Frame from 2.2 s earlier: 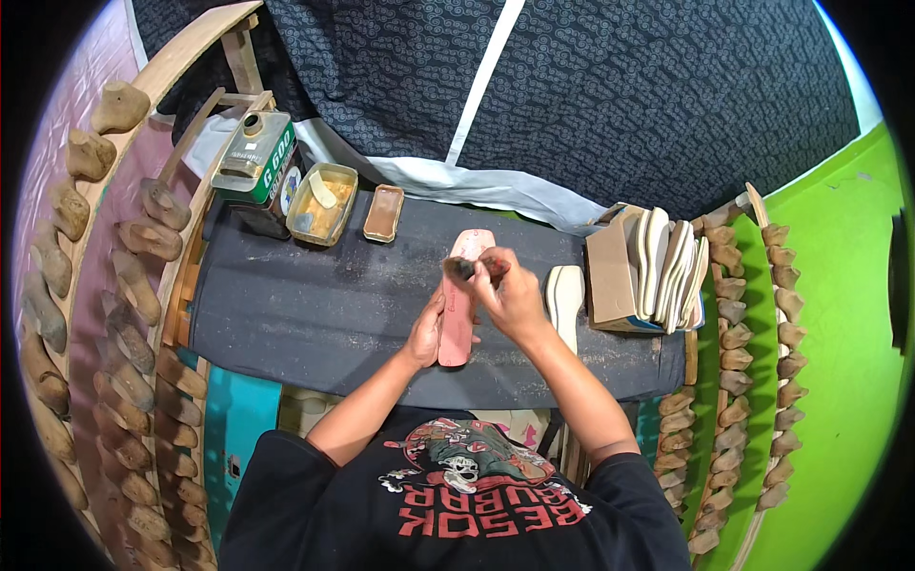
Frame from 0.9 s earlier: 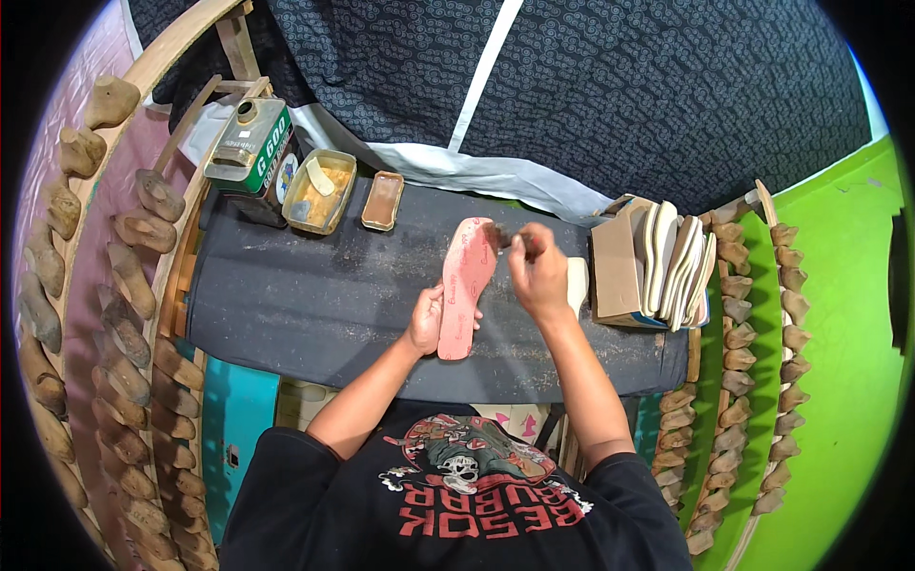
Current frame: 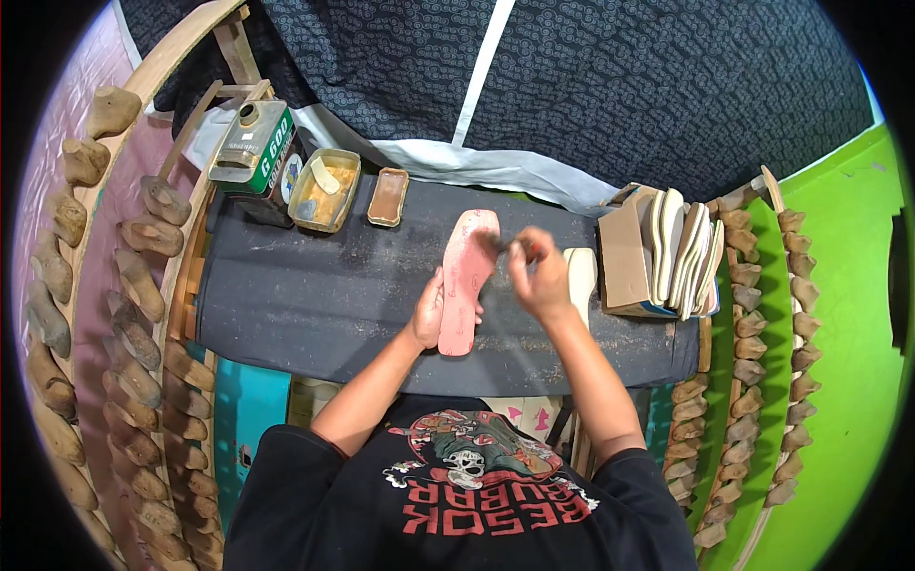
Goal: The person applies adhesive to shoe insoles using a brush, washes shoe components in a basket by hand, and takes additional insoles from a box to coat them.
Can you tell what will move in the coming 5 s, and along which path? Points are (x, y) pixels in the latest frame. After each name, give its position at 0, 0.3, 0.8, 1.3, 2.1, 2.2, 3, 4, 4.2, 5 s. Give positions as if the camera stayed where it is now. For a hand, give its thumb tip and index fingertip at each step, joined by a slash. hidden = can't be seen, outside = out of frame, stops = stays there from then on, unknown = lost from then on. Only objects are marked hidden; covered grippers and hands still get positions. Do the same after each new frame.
pink and cream insole: (463, 281) (464, 280) (466, 273) (463, 265) (476, 256) (476, 255) (461, 254) (492, 271) (491, 266) (488, 279)
red-handled glue brush: (505, 247) (485, 285) (478, 309) (481, 310) (507, 311) (501, 319) (505, 285) (537, 257) (508, 294) (538, 233)
left hand: (435, 270)/(475, 282) (431, 267)/(471, 272) (435, 261)/(475, 266) (433, 254)/(474, 257) (441, 240)/(482, 239) (443, 240)/(483, 241) (429, 239)/(471, 242) (465, 251)/(501, 252) (462, 249)/(499, 249) (461, 262)/(495, 266)
right hand: (511, 248)/(519, 238) (488, 287)/(494, 280) (482, 312)/(486, 303) (484, 315)/(489, 306) (513, 313)/(519, 300) (506, 325)/(512, 312) (507, 295)/(509, 284) (538, 264)/(542, 255) (512, 291)/(516, 281) (541, 237)/(547, 230)

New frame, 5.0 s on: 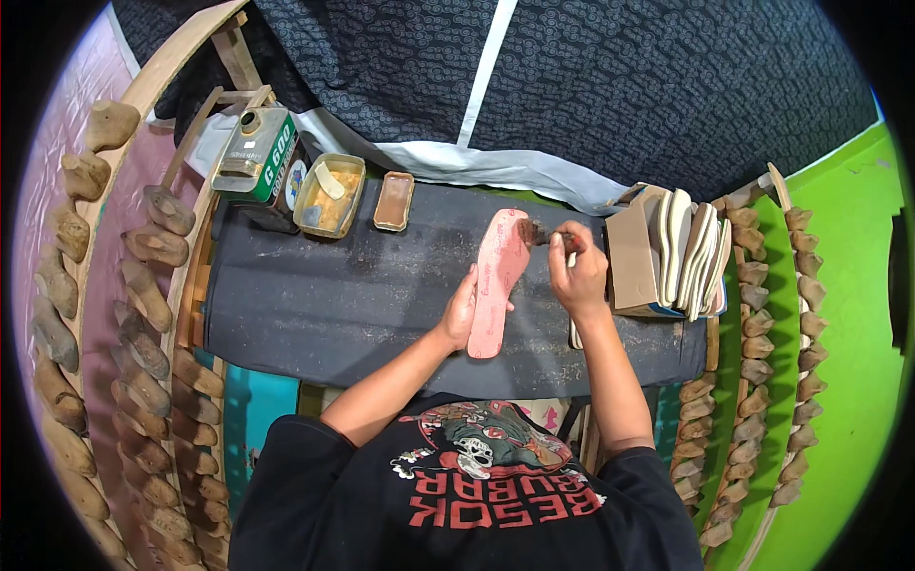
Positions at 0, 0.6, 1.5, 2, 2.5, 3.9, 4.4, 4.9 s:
pink and cream insole: (496, 283) (467, 280) (477, 284) (480, 282) (486, 279) (488, 269) (485, 270) (461, 279)
red-handled glue brush: (546, 237) (481, 281) (493, 260) (547, 229) (561, 233) (558, 237) (519, 284) (501, 239)
left hand: (470, 266)/(504, 269) (442, 264)/(477, 263) (448, 264)/(484, 267) (451, 265)/(490, 274) (457, 261)/(496, 269) (458, 255)/(496, 259) (456, 253)/(494, 255) (434, 267)/(470, 266)
right hand: (549, 241)/(555, 234) (494, 276)/(496, 268) (502, 252)/(508, 242) (557, 226)/(563, 220) (573, 226)/(576, 224) (565, 240)/(570, 233) (527, 279)/(533, 269) (510, 242)/(517, 233)

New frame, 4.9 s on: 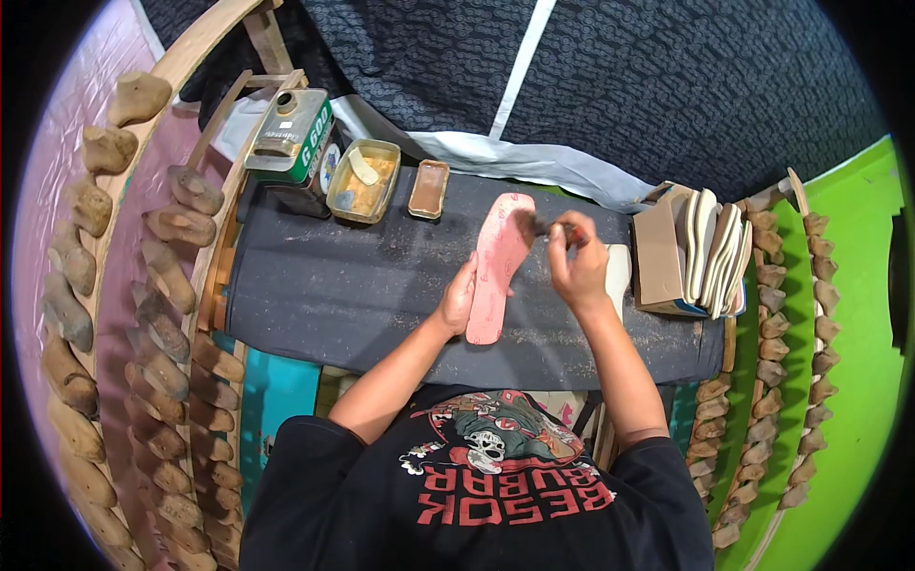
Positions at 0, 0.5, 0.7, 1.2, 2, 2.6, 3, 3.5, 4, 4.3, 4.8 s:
pink and cream insole: (496, 268) (424, 292) (389, 309) (379, 307) (496, 267) (455, 360) (423, 469) (413, 520) (384, 540) (364, 523) (355, 503)
red-handled glue brush: (545, 227) (475, 170) (440, 180) (434, 207) (427, 202) stops
left hand: (470, 255)/(505, 256) (398, 285)/(433, 280) (365, 309)/(396, 297) (356, 309)/(386, 294) (462, 265)/(491, 252) (396, 395)/(388, 359) (389, 502)/(380, 481) (404, 535)/(394, 524) (387, 544)/(371, 536) (376, 526)/(360, 524) (373, 510)/(357, 514)
right hand: (550, 232)/(557, 223) (480, 182)/(481, 170) (451, 189)/(444, 173) (445, 222)/(436, 197) (527, 306)/(498, 294) (498, 368)/(479, 354) (459, 445)/(435, 433) (437, 494)/(413, 488) (408, 517)/(387, 516) (377, 495)/(367, 497) (367, 474)/(356, 477)

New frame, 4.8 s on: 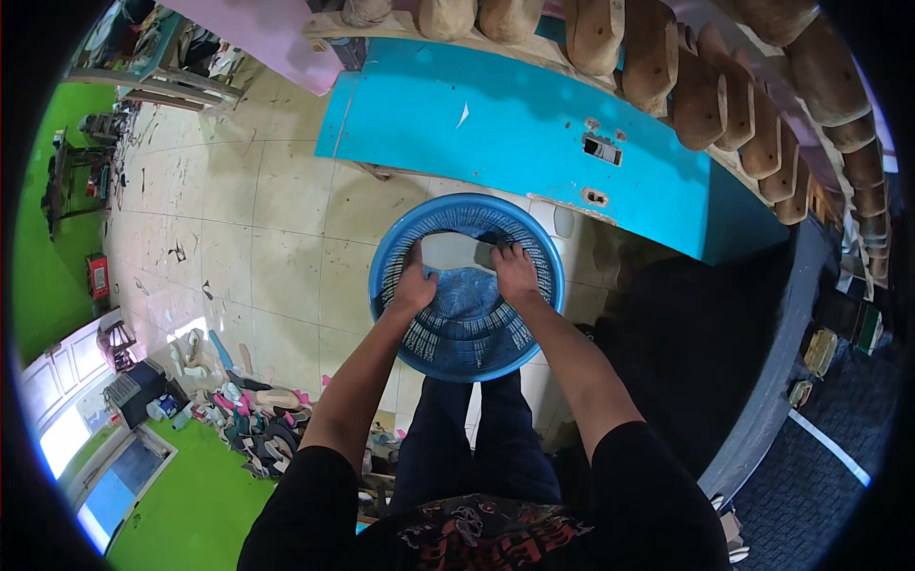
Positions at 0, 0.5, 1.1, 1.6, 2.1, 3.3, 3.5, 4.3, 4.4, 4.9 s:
left hand: (433, 273)/(413, 241) (449, 294)/(440, 253) (446, 290)/(436, 248) (443, 332)/(447, 291) (452, 355)/(458, 310) (581, 393)/(607, 364) (616, 424)/(640, 400) (713, 467)/(719, 468) (712, 472)/(717, 474) (695, 495)/(701, 494)
right hand: (502, 270)/(494, 251) (500, 287)/(494, 264) (482, 299)/(487, 258) (515, 367)/(519, 340) (517, 393)/(527, 369) (600, 454)/(617, 438) (625, 467)/(642, 453) (699, 494)/(707, 487) (698, 501)/(705, 496) (681, 514)/(685, 519)

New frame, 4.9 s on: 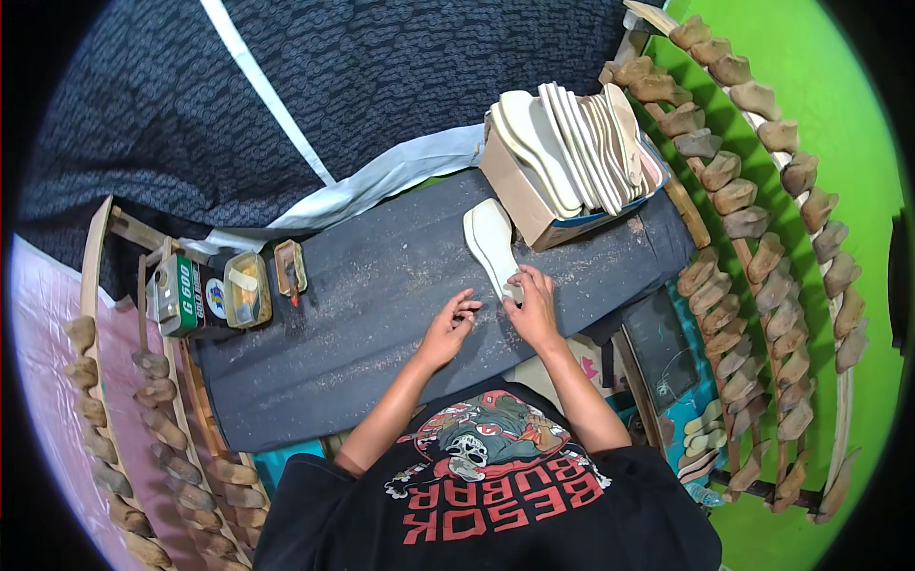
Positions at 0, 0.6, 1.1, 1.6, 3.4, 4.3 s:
red-handled glue brush: (292, 281) (292, 281) (292, 281) (292, 281) (288, 278) (267, 244)
pink and cream insole: (493, 250) (494, 247) (486, 247) (476, 261) (308, 369) (312, 362)
left hand: (471, 319)/(471, 291) (497, 298)/(471, 257) (488, 271)/(469, 254) (479, 275)/(464, 250) (303, 373)/(325, 352) (307, 366)/(327, 343)
right hand: (509, 299)/(514, 282) (506, 301)/(517, 278) (509, 299)/(513, 283) (505, 287)/(500, 279) (304, 288)/(294, 278) (266, 236)/(272, 230)

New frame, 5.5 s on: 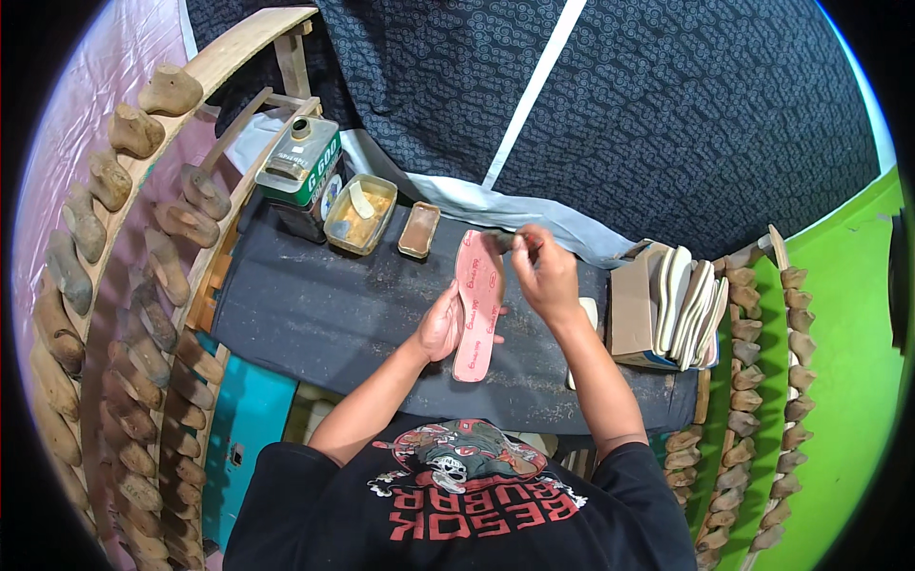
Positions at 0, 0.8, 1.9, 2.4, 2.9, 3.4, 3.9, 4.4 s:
red-handled glue brush: (510, 244) (488, 271) (501, 292) (520, 269) (536, 257) (533, 265) (533, 282) (510, 313)
right hand: (515, 243)/(520, 234) (500, 267)/(509, 251) (497, 294)/(505, 280) (521, 275)/(529, 264) (530, 259)/(537, 252) (530, 272)/(537, 261) (528, 285)/(533, 275) (512, 315)/(516, 301)

